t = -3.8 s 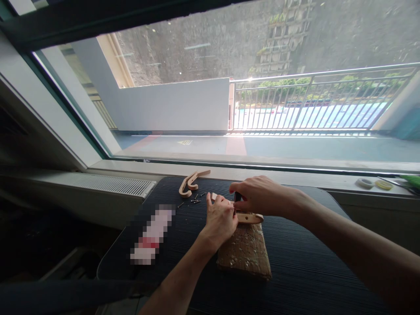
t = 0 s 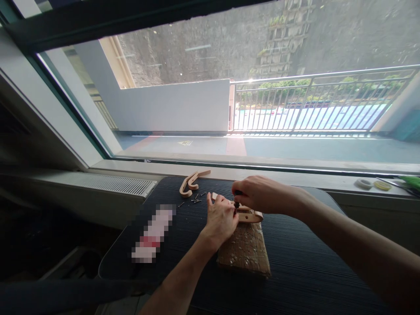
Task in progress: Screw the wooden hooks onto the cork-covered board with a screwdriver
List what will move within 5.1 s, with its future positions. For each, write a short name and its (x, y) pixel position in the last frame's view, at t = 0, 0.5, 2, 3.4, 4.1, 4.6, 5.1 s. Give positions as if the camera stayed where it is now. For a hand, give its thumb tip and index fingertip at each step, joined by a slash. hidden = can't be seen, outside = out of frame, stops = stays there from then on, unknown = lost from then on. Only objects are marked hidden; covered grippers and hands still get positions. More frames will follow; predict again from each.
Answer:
left hand: (238, 212)/(234, 211) (236, 212)/(234, 214) (235, 213)/(234, 215) (236, 211)/(234, 213) (230, 216)/(235, 208) (232, 213)/(233, 216) (235, 218)/(234, 215)

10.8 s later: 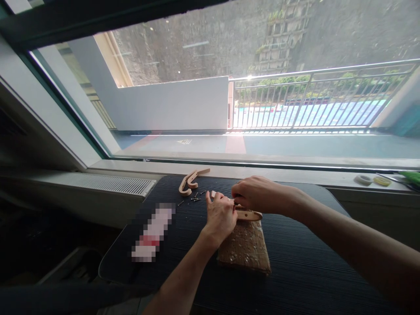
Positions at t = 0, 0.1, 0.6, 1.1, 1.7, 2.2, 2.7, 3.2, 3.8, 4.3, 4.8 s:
black-handled screwdriver: (236, 199) (236, 199) (243, 196) (257, 196) (263, 177) (271, 206) (267, 215) stops
left hand: (235, 208)/(234, 208) (234, 208)/(234, 208) (234, 213)/(237, 205) (238, 212)/(240, 211) (237, 209)/(240, 212) (235, 210)/(237, 212) (236, 210)/(237, 212) (237, 212)/(239, 214) (238, 215)/(237, 218) (238, 214)/(239, 217) (237, 212)/(239, 214)
right hand: (238, 198)/(242, 203) (237, 197)/(242, 201) (245, 196)/(248, 200) (255, 198)/(257, 200) (259, 173)/(262, 177) (257, 214)/(253, 200) (256, 215)/(253, 210) (255, 214)/(253, 209) (256, 215)/(254, 210) (257, 215)/(254, 210) (259, 217)/(256, 213)

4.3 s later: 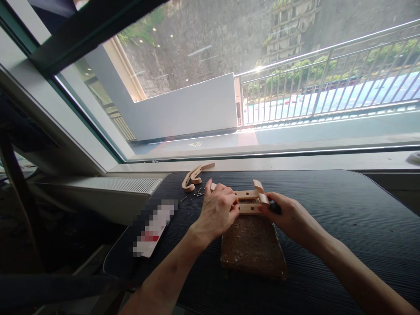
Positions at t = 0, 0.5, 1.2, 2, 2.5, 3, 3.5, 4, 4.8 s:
black-handled screwdriver: (274, 207) (275, 207) (275, 204) (273, 204) (272, 204) (272, 203) (272, 204) (278, 166) (243, 177)
curved wooden hook with two holes: (245, 208) (247, 204) (246, 200) (246, 200) (245, 200) (244, 200) (245, 201) (242, 201) (242, 202)
left hand: (237, 204)/(238, 208) (236, 201)/(239, 204) (235, 196)/(238, 199) (235, 196)/(238, 198) (234, 196)/(239, 199) (235, 196)/(239, 199) (235, 197)/(239, 200) (233, 198)/(236, 199) (233, 199)/(235, 203)
right hand: (261, 204)/(258, 200) (264, 207)/(260, 202) (262, 204)/(260, 204) (260, 202)/(257, 200) (260, 201)/(256, 199) (258, 201)/(255, 199) (261, 204)/(256, 196) (265, 157)/(265, 162) (233, 169)/(240, 179)

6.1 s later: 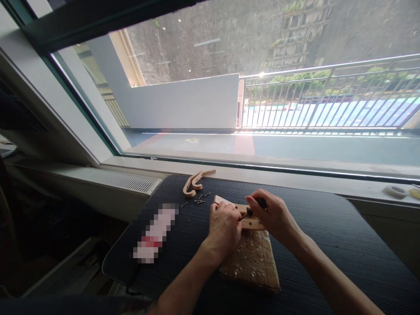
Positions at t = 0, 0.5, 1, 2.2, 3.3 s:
black-handled screwdriver: (257, 207) (247, 205) (240, 203) (240, 207) (238, 209)
left hand: (240, 220)/(240, 223) (230, 223)/(234, 214) (235, 224)/(236, 222) (236, 221)/(235, 221) (237, 220)/(236, 222)
right hand: (248, 198)/(252, 206) (238, 199)/(244, 206) (231, 199)/(237, 206) (246, 211)/(240, 215) (243, 213)/(240, 215)

